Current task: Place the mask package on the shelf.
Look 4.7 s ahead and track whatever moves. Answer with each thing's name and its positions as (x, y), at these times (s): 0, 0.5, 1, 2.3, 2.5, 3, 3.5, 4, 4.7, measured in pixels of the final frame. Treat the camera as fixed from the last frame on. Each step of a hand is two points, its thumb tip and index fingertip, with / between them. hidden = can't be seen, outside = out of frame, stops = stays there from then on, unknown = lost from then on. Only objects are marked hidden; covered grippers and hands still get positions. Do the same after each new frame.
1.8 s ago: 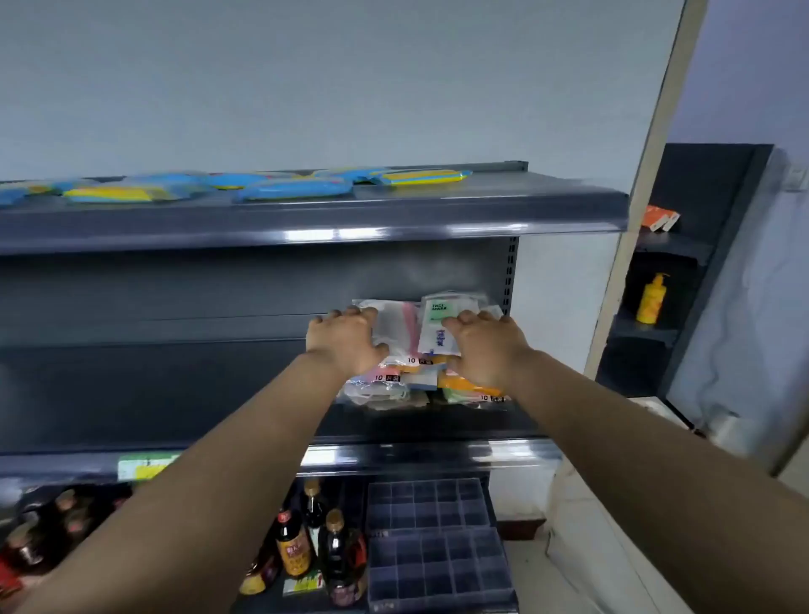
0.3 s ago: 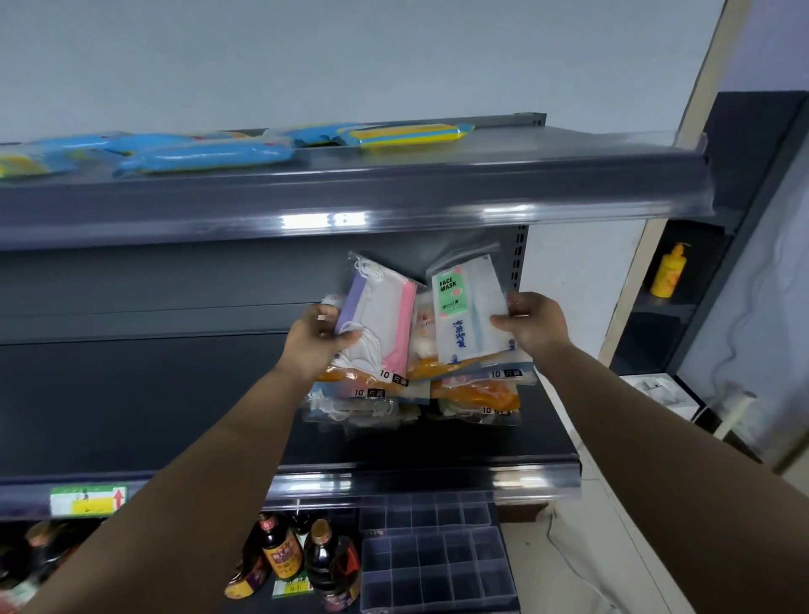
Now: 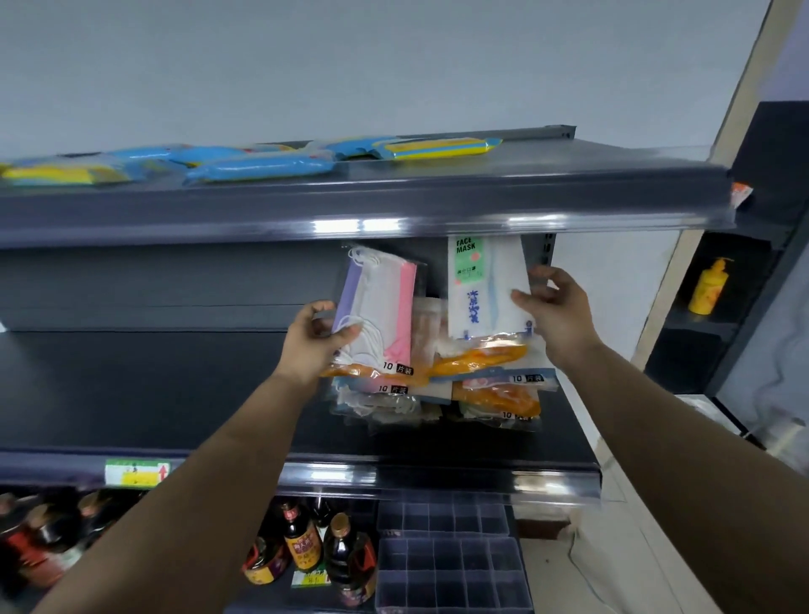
purple, white and pink mask pack: (377, 314) (200, 362) outside outside outside outside outside stops
white mask pack with green label: (488, 286) (315, 321) (59, 381) (53, 362) (71, 357) (105, 369) (94, 367) stops
left hand: (358, 327)/(338, 308) (171, 394)/(136, 370) outside outside outside outside outside outside/(1, 346) (142, 391)/(169, 351)
right hand: (514, 296)/(526, 275) (331, 340)/(352, 294) (42, 407)/(85, 345) (21, 371)/(61, 338) (36, 365)/(75, 336) (59, 371)/(101, 347) (4, 395)/(49, 367) (15, 374)/(48, 354) (163, 414)/(200, 386)

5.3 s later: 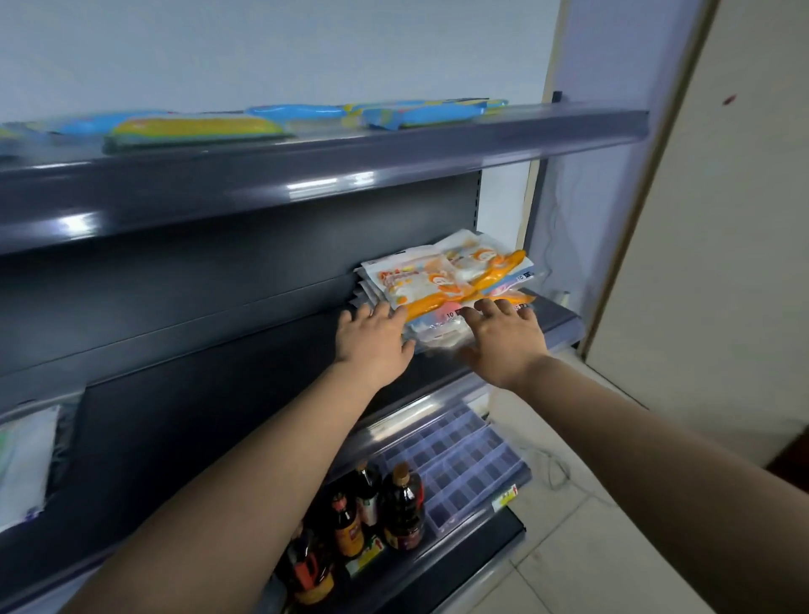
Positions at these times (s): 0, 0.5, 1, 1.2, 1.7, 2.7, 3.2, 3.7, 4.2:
orange cartoon mask pack: (417, 285) (421, 280) (425, 286) (426, 282) (415, 278) (405, 326) (283, 439) (186, 518) (161, 434)
orange cartoon mask pack: (478, 263) (478, 263) (475, 260) (475, 265) (464, 268) (473, 246) (356, 336) (267, 398) (239, 360)
left hand: (413, 334)/(403, 299) (421, 288)/(404, 268) (421, 286)/(387, 277) (422, 287)/(387, 268) (418, 285)/(378, 275) (413, 342)/(371, 325) (290, 474)/(222, 458) (177, 555)/(99, 544) (156, 451)/(107, 443)
right hand: (457, 343)/(461, 304) (467, 286)/(466, 263) (475, 271)/(473, 250) (484, 259)/(488, 247) (494, 260)/(503, 243) (527, 258)/(523, 244) (426, 347)/(411, 327) (336, 411)/(327, 388) (284, 376)/(284, 358)

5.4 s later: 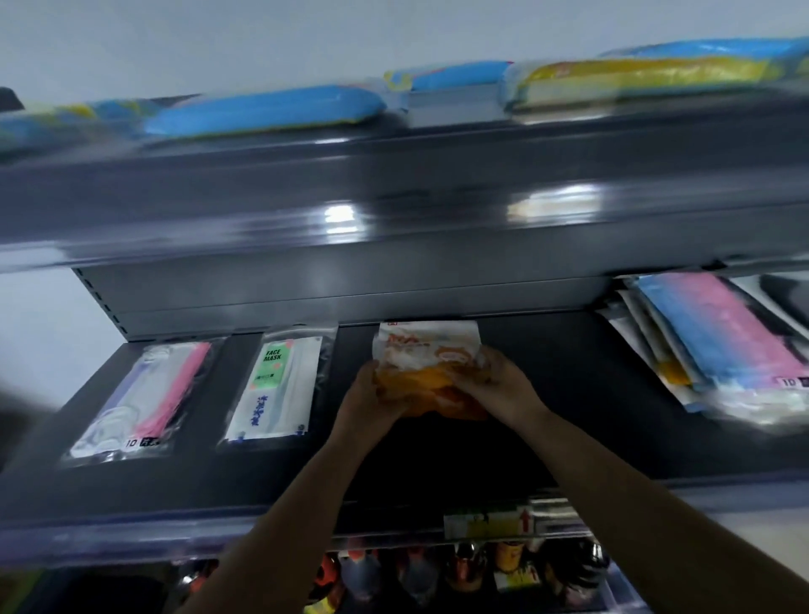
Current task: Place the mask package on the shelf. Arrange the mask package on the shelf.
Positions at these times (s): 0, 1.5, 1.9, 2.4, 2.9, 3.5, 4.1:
orange cartoon mask pack: (429, 361) (435, 346) stops
blue and pink mask pack: (720, 329) (720, 329) (720, 330) (692, 330) (701, 325) (725, 365) (659, 505)
black mask pack: (784, 301) (784, 301) (784, 301) (773, 311) (768, 315) (708, 288) (590, 356)
left hand: (420, 406)/(398, 373) (757, 388)/(709, 341) (791, 386)/(711, 339) (727, 353)/(678, 325) (722, 331)/(665, 293) (762, 396)/(699, 371) (668, 567)/(632, 565)
right hand: (444, 372)/(466, 345) outside outside outside outside outside (759, 362)/(751, 313)

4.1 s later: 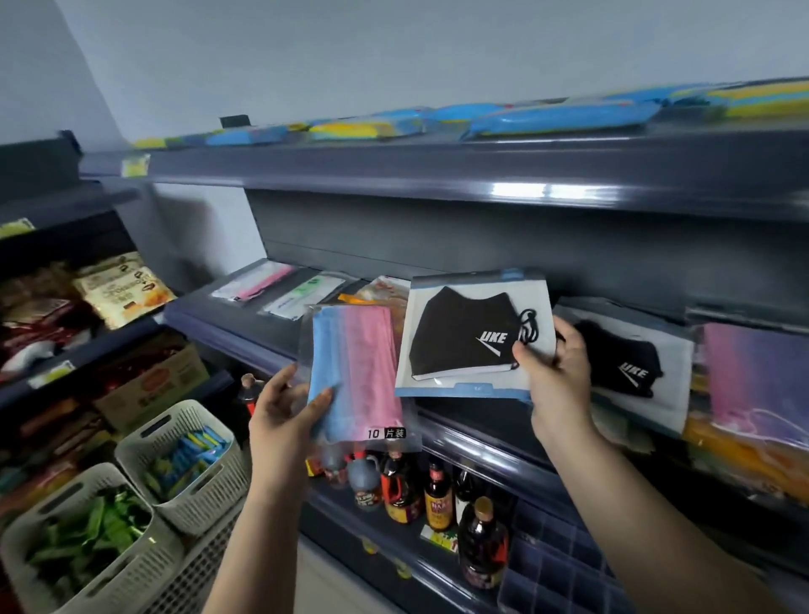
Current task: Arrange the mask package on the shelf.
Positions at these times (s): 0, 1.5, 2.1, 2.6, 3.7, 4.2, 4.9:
blue and pink mask pack: (358, 373) (330, 313) (282, 303) (248, 284) (263, 279) stops
left hand: (330, 390)/(300, 366) (305, 319)/(291, 298) (255, 317)/(246, 294) (218, 296)/(216, 282) (279, 283)/(289, 260) (378, 334)/(398, 304) (528, 368)/(528, 348)
right hand: (515, 346)/(542, 314) (417, 325)/(434, 310) (287, 320)/(311, 296) (230, 305)/(265, 279) (288, 287)/(304, 270) (397, 353)/(423, 325) (575, 405)/(611, 385)

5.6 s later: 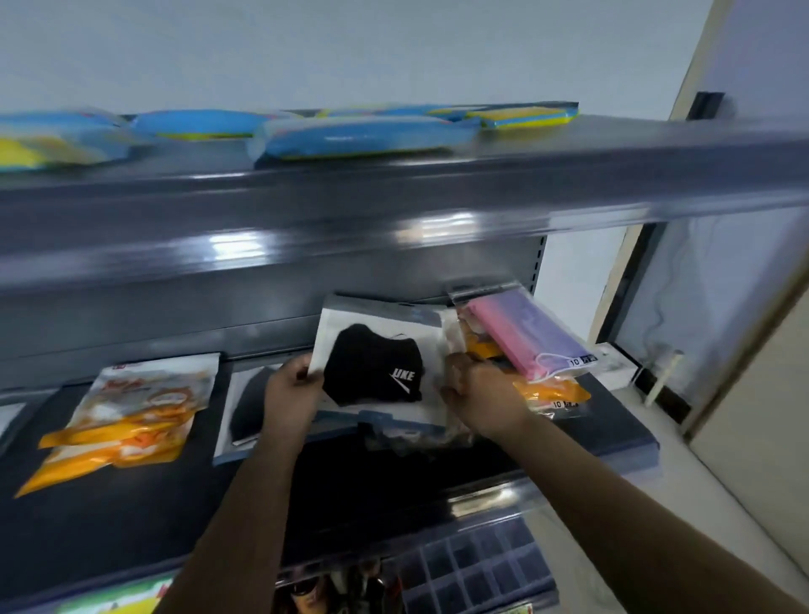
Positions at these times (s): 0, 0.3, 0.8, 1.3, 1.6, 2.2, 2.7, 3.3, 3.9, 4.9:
black mask pack: (377, 363) (323, 365) (292, 375) (177, 461) (200, 480) (274, 394) (270, 412) stops
pastel mask pack with green label: hidden (419, 361) (404, 366) (354, 358) (362, 355) (362, 342) (323, 369) (103, 506) outside outside
left hand: (318, 375)/(326, 362) (268, 413)/(270, 390) (235, 420)/(234, 408) (80, 554)/(76, 514) (94, 564)/(103, 536) (229, 412)/(222, 408) (208, 428)/(215, 443) outside outside outside
right hand: (440, 383)/(450, 373) (421, 387)/(442, 361) (429, 370)/(436, 354) (391, 365)/(392, 339) (407, 366)/(406, 341) (391, 340)/(396, 319) (352, 364)/(352, 338) (135, 561)/(140, 471) outside outside

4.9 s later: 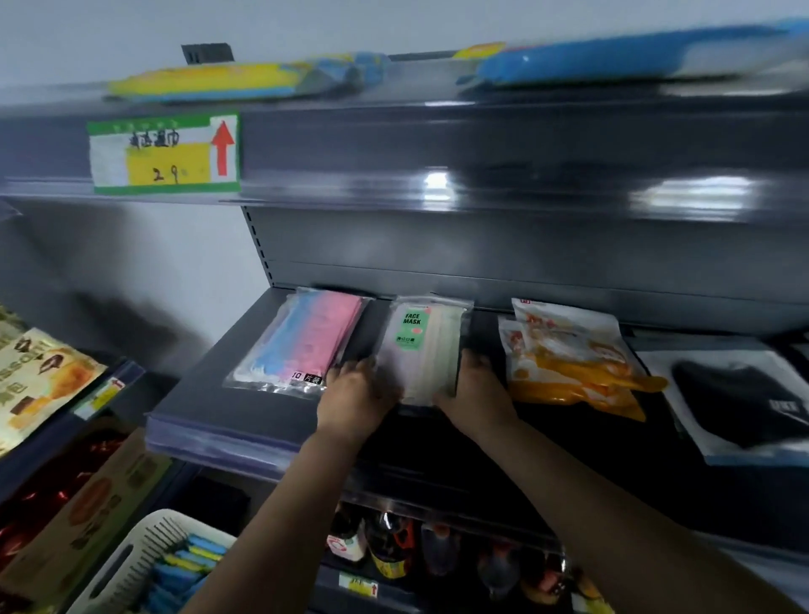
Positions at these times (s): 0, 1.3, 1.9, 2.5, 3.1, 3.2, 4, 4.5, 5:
pastel mask pack with green label: (421, 351) (400, 337) stops
orange cartoon mask pack: outside outside outside outside outside outside (638, 443) (556, 336) (515, 345)
pink and purple mask pack: outside outside outside outside outside outside outside (748, 359) (653, 321)
left hand: (403, 389)/(378, 365) outside outside outside outside outside (754, 501)/(707, 457) (583, 354)/(570, 330) (550, 337)/(517, 337)
right hand: (433, 392)/(457, 360) outside outside outside outside outside outside outside (709, 340)/(724, 308)

